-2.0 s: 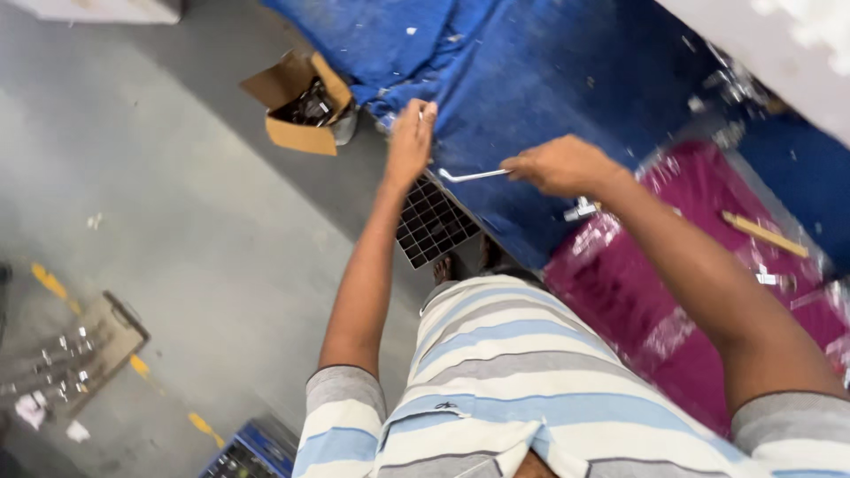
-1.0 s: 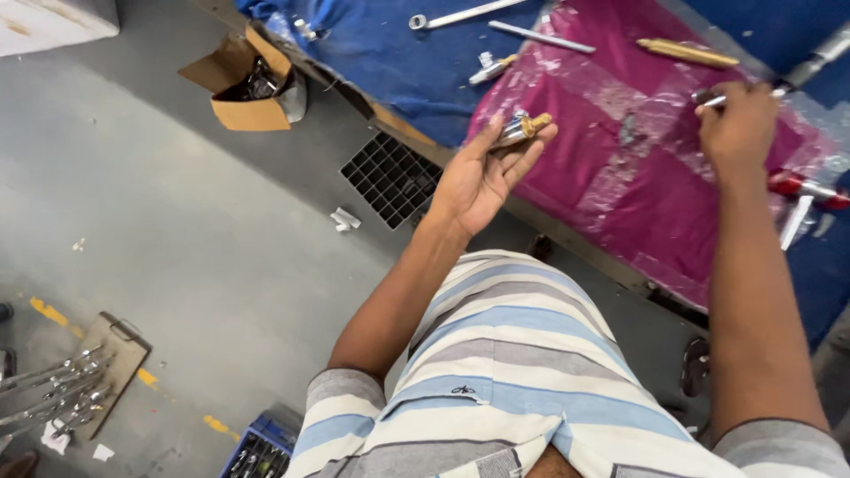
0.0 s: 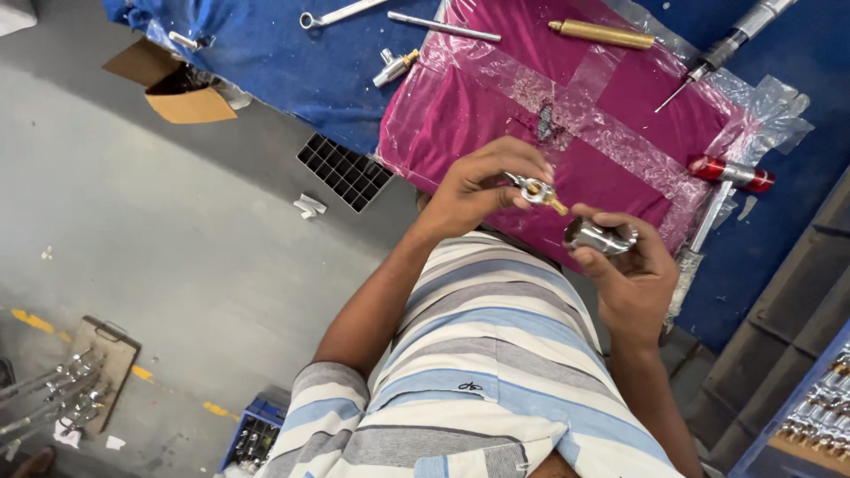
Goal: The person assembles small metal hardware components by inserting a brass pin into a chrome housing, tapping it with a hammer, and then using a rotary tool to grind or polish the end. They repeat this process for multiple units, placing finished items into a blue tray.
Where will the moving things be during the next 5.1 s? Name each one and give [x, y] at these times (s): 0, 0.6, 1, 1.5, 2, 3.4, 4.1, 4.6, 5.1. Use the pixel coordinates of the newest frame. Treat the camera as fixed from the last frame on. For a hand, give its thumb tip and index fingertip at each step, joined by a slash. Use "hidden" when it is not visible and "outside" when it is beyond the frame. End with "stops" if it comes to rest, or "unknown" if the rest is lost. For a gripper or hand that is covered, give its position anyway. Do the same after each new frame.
chrome valve body with brass stem: [534, 191] [534, 153] [543, 158] [566, 144] [590, 155] hidden hidden hidden hidden
chrome tap handle: [598, 238] [554, 187] [559, 187] [567, 171] [591, 183] [520, 179] [569, 209] [574, 221] [572, 219]
silver pneumatic rotary tool: [737, 37] [737, 37] [737, 37] [737, 37] [737, 37] outside [683, 239] [695, 215] [695, 208]
left hand: [526, 205]/[541, 179] [529, 153]/[552, 145] [541, 161]/[558, 154] [556, 134]/[573, 144] [585, 148]/[596, 155] [520, 148]/[535, 169] [576, 178]/[584, 197] [581, 189]/[589, 209] [579, 187]/[589, 207]
right hand: [580, 250]/[598, 219] [538, 200]/[567, 173] [545, 203]/[577, 173] [540, 186]/[580, 154] [570, 206]/[617, 169] outside [636, 229]/[644, 233] [649, 212]/[655, 220] [648, 208]/[654, 216]

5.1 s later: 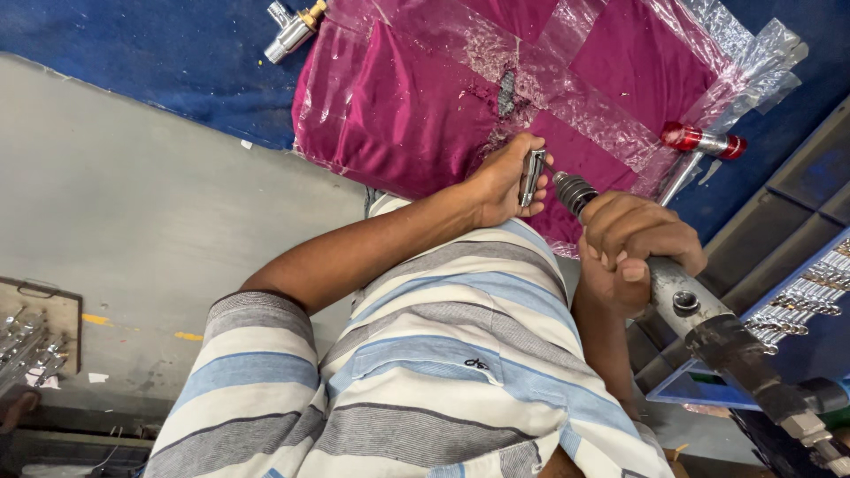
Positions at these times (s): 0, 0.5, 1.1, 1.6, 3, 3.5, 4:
chrome tap handle: [531, 177] [533, 180] [544, 181] [545, 159] [545, 172] stops
silver pneumatic rotary tool: [677, 292] [676, 279] [653, 286] [709, 288] [709, 260] [701, 271] [699, 267]
left hand: [540, 141]/[550, 162] [543, 142]/[550, 164] [555, 144]/[561, 167] [550, 129]/[559, 148] [557, 133]/[559, 163] stops
right hand: [624, 262]/[628, 253] [628, 241]/[625, 238] [611, 239]/[619, 233] [675, 239]/[700, 221] [749, 272]/[718, 249] [754, 301]/[724, 250] [728, 325]/[728, 237]

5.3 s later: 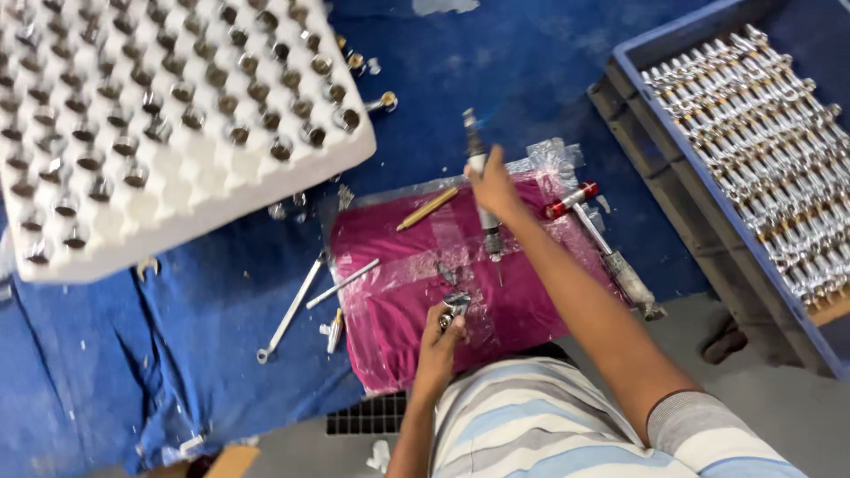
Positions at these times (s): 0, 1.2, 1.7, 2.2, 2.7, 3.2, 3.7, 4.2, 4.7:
chrome valve body with brass stem: [448, 316] [565, 141] outside hidden hidden hidden hidden hidden hidden
chrome tap handle: [458, 304] [585, 141] outside hidden hidden hidden hidden hidden hidden
chrome valve body with brass stem: [333, 332] [333, 332] [333, 332] [333, 332] [340, 313] [346, 326] [426, 334] [474, 322] [488, 298]
chrome tap handle: [347, 119] [347, 119] [347, 119] [347, 119] [347, 119] [347, 119] [350, 115] [530, 103] [551, 277]
silver pneumatic rotary tool: [481, 183] [476, 95] stops
left hand: [460, 321]/[459, 306] [573, 145]/[568, 148] [537, 170]/[530, 162] [579, 285]/[573, 274] [349, 311]/[335, 302] [350, 330]/[339, 326] [429, 337]/[416, 335] [476, 326]/[472, 314] [490, 307]/[485, 287]
right hand: [467, 164]/[494, 139] [591, 136]/[592, 128] outside [665, 118]/[660, 103] [565, 129]/[557, 122] [460, 152]/[454, 137] [359, 111]/[351, 107] [533, 113]/[529, 101] [560, 286]/[547, 275]

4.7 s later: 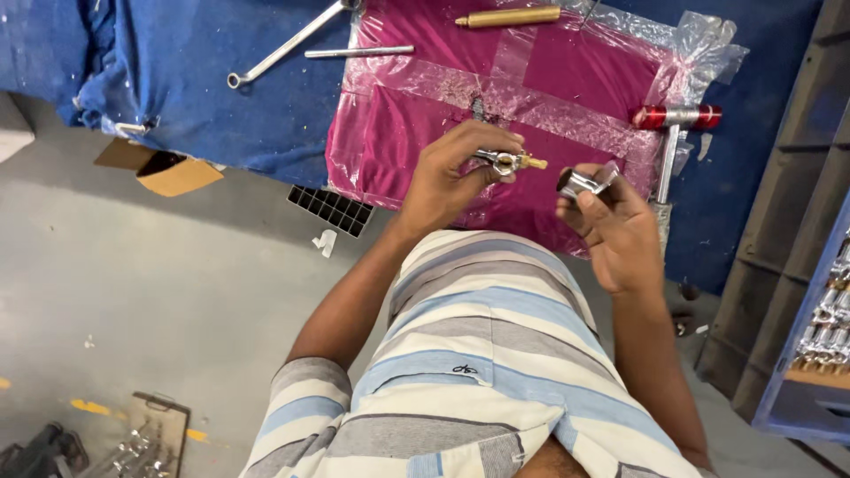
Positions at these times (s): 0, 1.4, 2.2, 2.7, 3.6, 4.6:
chrome valve body with brass stem: [506, 162] [538, 187] [512, 147] [532, 166] [552, 121] [571, 118]
chrome tap handle: [584, 183] [562, 201] [574, 192] [566, 188] [564, 140] [564, 133]
red-headed mallet: [665, 175] [665, 175] [665, 175] [665, 175] [665, 175] [617, 166]
left hand: [500, 174]/[511, 147] [541, 198]/[554, 179] [500, 143]/[511, 136] [533, 165]/[538, 161] [548, 124]/[564, 117] [574, 153]/[558, 82]
right hand: [586, 198]/[581, 180] [554, 214]/[577, 190] [557, 209]/[576, 183] [549, 202]/[571, 173] [539, 154]/[568, 126] [617, 194]/[606, 199]

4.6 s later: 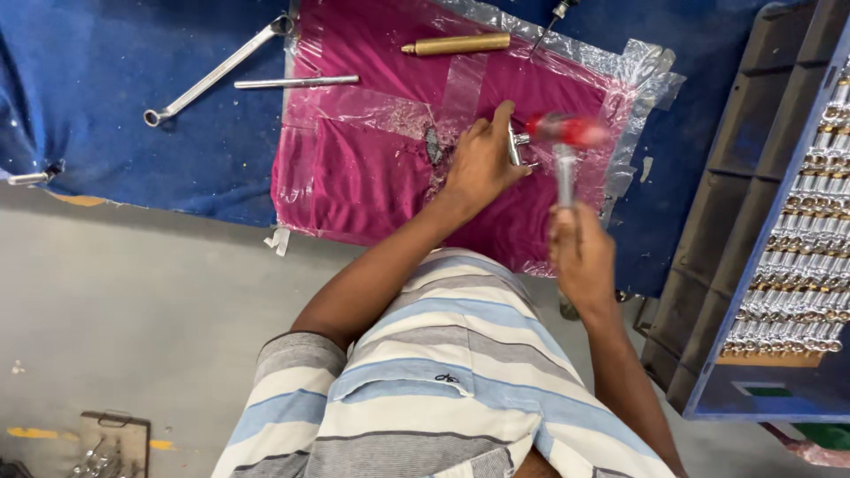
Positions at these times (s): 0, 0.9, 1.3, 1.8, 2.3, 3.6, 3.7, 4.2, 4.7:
chrome valve body with brass stem: [522, 138] [523, 141] [495, 100] [445, 194] hidden hidden hidden hidden hidden
chrome tap handle: [515, 154] [516, 160] [497, 126] [445, 213] [496, 240] [519, 253] [522, 256] [527, 251] [419, 210]
silver pneumatic rotary tool: [563, 8] [563, 8] outside [721, 133] [655, 333] [595, 318] [587, 309] [588, 311] [649, 265]
red-headed mallet: [566, 193] [639, 162] [630, 162] stops
left hand: [525, 171]/[508, 103] [522, 178]/[524, 132] [503, 141]/[495, 87] [451, 204]/[455, 180] [498, 205]/[509, 228] [522, 219]/[526, 243] [524, 222]/[528, 245] [528, 223]/[533, 245] [404, 185]/[432, 196]
right hand: [566, 220]/[556, 222] [639, 171]/[650, 169] outside [741, 133]/[722, 126] [612, 310]/[618, 305] [555, 281]/[562, 279] [542, 271]/[557, 275] [556, 274]/[561, 277] [652, 251]/[630, 237]

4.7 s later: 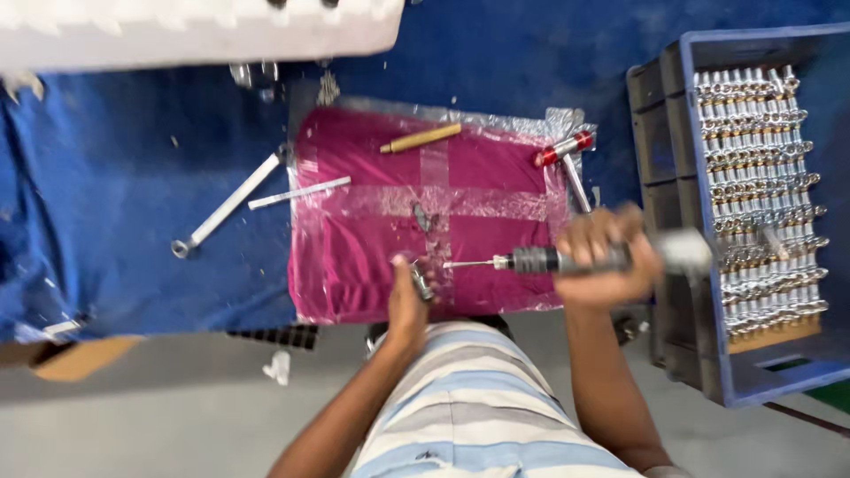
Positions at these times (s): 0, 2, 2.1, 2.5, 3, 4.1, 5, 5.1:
chrome valve body with brass stem: hidden hidden hidden hidden [749, 65] [349, 326] [449, 281] [467, 277]
chrome tap handle: hidden outside outside outside outside hidden [514, 281] [534, 287]
silver pneumatic rotary tool: [631, 255] [503, 26] stops

